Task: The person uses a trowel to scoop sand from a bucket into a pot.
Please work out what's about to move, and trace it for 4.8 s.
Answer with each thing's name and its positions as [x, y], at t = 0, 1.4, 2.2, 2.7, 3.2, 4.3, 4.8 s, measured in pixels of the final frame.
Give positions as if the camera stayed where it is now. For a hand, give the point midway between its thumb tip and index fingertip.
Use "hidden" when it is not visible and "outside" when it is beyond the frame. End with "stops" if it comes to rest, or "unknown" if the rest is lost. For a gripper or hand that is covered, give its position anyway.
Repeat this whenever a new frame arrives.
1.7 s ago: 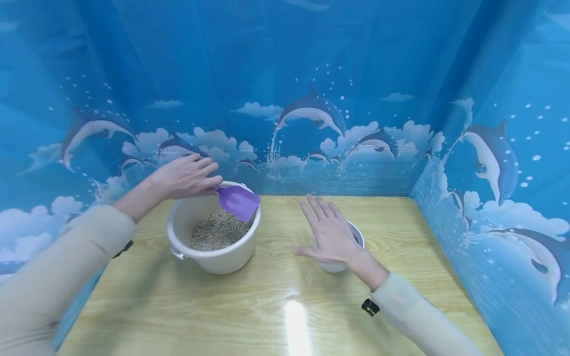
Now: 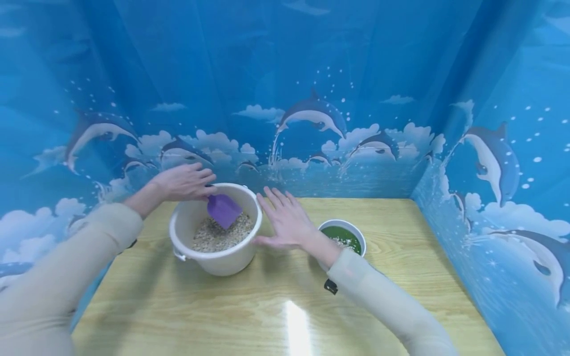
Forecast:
purple plastic trowel: [224, 210] [217, 209] [217, 209] [221, 213] [222, 215] [225, 221] [225, 223]
left hand: [208, 196] [205, 188] [208, 191] [213, 196] [213, 199] [216, 206] [217, 208]

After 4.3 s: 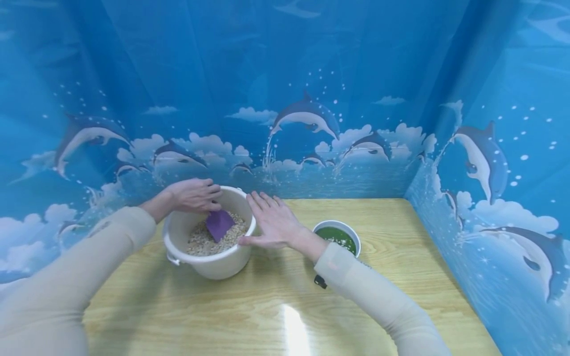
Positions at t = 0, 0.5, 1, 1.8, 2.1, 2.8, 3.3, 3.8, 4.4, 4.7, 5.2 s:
purple plastic trowel: [219, 223] [219, 226] [220, 228] [220, 232] [220, 233] [222, 237] stops
left hand: [210, 208] [211, 211] [212, 216] [211, 218] [212, 223] [213, 227] [215, 228] [213, 227] stops

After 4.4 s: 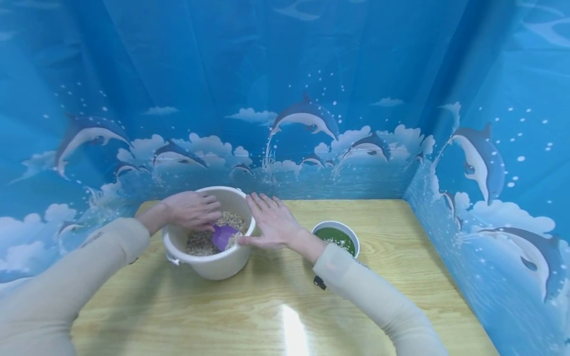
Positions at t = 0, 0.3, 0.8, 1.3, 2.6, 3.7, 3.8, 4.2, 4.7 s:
purple plastic trowel: [224, 236] [224, 236] [224, 235] [225, 232] [222, 225] [222, 220] stops
left hand: [212, 225] [212, 225] [211, 223] [209, 220] [199, 214] stops

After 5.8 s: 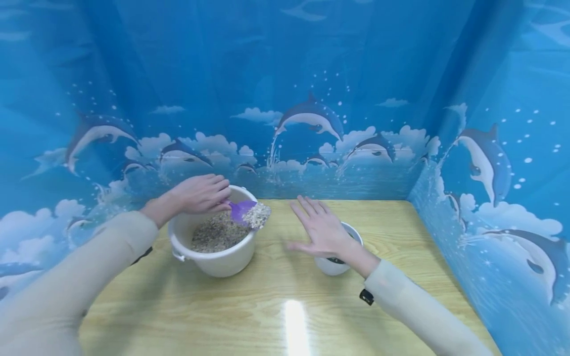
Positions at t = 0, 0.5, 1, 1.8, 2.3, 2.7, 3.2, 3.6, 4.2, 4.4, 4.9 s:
purple plastic trowel: [248, 214] [264, 212] [277, 214] [294, 219] [309, 221] [315, 222] [320, 225] [321, 228] [324, 231] stops
left hand: [225, 204] [240, 203] [252, 204] [270, 207] [287, 208] [293, 208] [300, 211] [302, 213] [307, 215] stops
right hand: [288, 222] [307, 228] [327, 233] [335, 239] [338, 240] [342, 240] [345, 241] unknown

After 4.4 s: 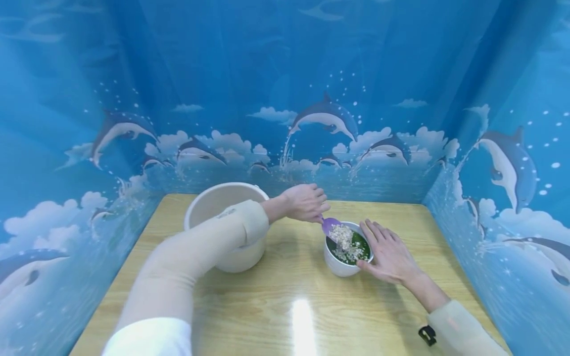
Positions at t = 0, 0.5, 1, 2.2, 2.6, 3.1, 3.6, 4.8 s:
purple plastic trowel: [337, 231] [338, 231] [342, 232] [350, 236] [349, 236] [341, 230] [338, 227] [324, 228]
left hand: [320, 216] [322, 216] [327, 216] [336, 219] [336, 220] [326, 215] [325, 213] [310, 210]

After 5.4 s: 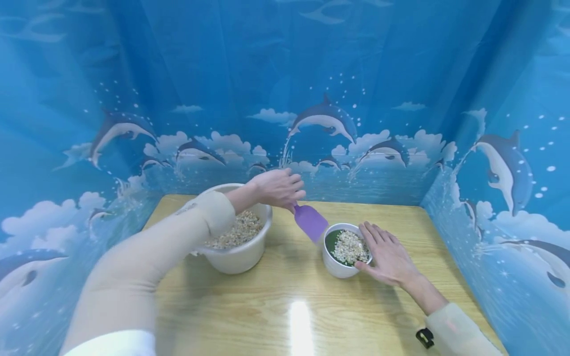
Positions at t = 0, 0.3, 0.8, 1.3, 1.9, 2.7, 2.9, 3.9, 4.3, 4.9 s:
purple plastic trowel: [310, 222] [300, 215] [285, 210] [271, 204] [252, 203] [238, 207] [233, 207] [225, 209] stops
left hand: [293, 205] [283, 198] [265, 194] [249, 189] [228, 189] [215, 194] [212, 195] [206, 199] stops

